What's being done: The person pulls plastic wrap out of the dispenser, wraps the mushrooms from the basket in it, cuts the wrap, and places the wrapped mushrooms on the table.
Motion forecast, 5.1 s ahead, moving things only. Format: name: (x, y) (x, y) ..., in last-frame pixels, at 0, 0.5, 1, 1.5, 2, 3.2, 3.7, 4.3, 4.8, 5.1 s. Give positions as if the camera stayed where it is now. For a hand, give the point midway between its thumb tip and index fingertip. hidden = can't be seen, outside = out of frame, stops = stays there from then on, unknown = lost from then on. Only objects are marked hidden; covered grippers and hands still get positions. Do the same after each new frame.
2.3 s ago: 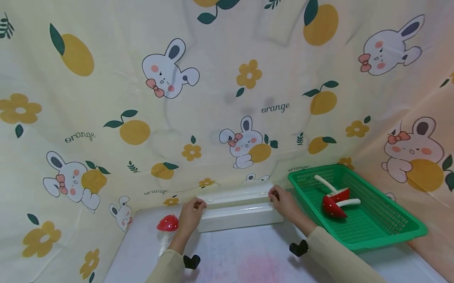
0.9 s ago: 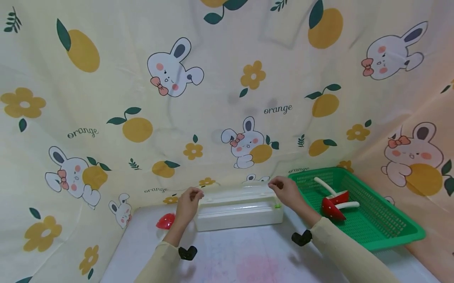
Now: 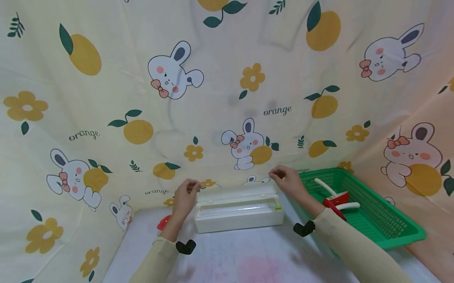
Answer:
clear plastic wrap sheet: (236, 194) (236, 190) (236, 187) (235, 184) (235, 181) (236, 195) (239, 211) (236, 229) (242, 241) (244, 249)
left hand: (204, 183) (203, 177) (201, 172) (199, 167) (197, 163) (195, 187) (195, 211) (193, 229) (205, 258) (209, 275)
right hand: (274, 175) (274, 167) (274, 161) (273, 155) (273, 150) (283, 177) (289, 208) (282, 238) (294, 256) (296, 268)

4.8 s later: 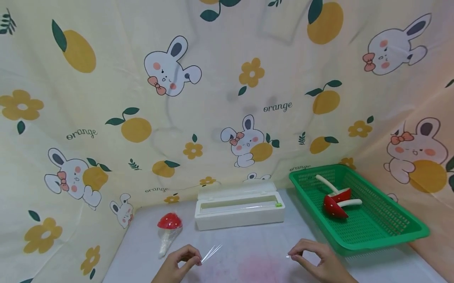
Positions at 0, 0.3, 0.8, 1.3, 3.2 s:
clear plastic wrap sheet: (243, 239) (244, 247) (244, 251) stops
left hand: (205, 256) (209, 273) (211, 280) (212, 276) (216, 277)
right hand: (294, 254) (297, 266) (296, 280) (295, 281) (341, 196)

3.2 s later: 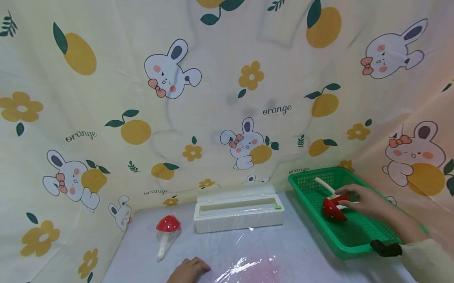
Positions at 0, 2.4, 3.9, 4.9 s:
red-capped toy mushroom with white stem: (336, 208) (331, 209) (315, 183) (256, 227)
right hand: (341, 198) (350, 207) (335, 180) (275, 218)

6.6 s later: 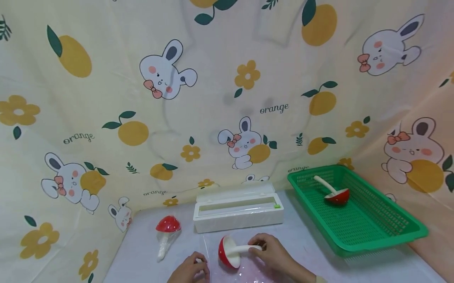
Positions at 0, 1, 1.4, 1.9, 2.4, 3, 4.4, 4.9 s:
red-capped toy mushroom with white stem: (233, 251) (233, 249) (234, 249) (234, 249) (234, 248) (234, 247) (234, 239) (233, 227)
clear plastic wrap sheet: (243, 259) (244, 257) (246, 256) (247, 256) (246, 256) (243, 248) (240, 237) (240, 228)
left hand: (214, 278) (225, 243) (226, 243) (226, 244) (226, 242) (225, 241) (224, 229) (230, 228)
right hand: (253, 248) (257, 244) (275, 255) (292, 270) (283, 272) (266, 237) (255, 237) (254, 228)

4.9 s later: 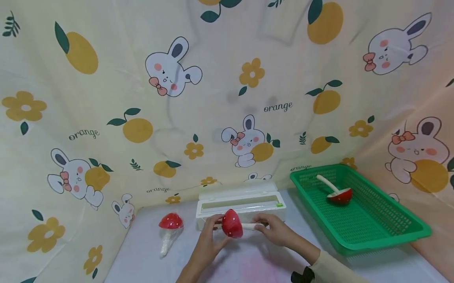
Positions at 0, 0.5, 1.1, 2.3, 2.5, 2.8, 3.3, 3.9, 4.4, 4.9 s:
red-capped toy mushroom with white stem: (236, 225) (236, 218) (234, 210) (228, 181) (228, 178) (228, 173) (227, 168) (227, 169) (227, 183) (227, 197)
clear plastic wrap sheet: (243, 226) (243, 217) (242, 210) (238, 186) (238, 183) (238, 180) (238, 176) (237, 177) (238, 187) (237, 197)
left hand: (233, 226) (235, 219) (233, 209) (226, 183) (225, 179) (225, 175) (224, 169) (223, 170) (223, 182) (224, 192)
right hand: (256, 226) (257, 219) (253, 214) (250, 180) (250, 177) (250, 173) (250, 167) (250, 167) (250, 180) (247, 196)

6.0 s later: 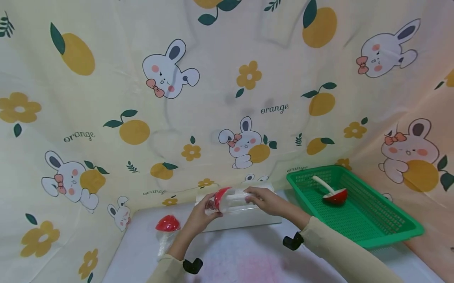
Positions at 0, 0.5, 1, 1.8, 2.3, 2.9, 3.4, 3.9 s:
red-capped toy mushroom with white stem: (226, 199) (225, 197) (224, 192) (224, 182) (222, 178) (222, 173) (221, 180) (221, 195)
clear plastic wrap sheet: (234, 199) (234, 198) (234, 194) (234, 186) (233, 183) (232, 178) (233, 184) (231, 196)
left hand: (224, 203) (223, 202) (223, 196) (222, 188) (222, 184) (221, 179) (221, 185) (221, 195)
right hand: (247, 198) (246, 197) (251, 191) (251, 182) (250, 176) (250, 171) (250, 178) (248, 192)

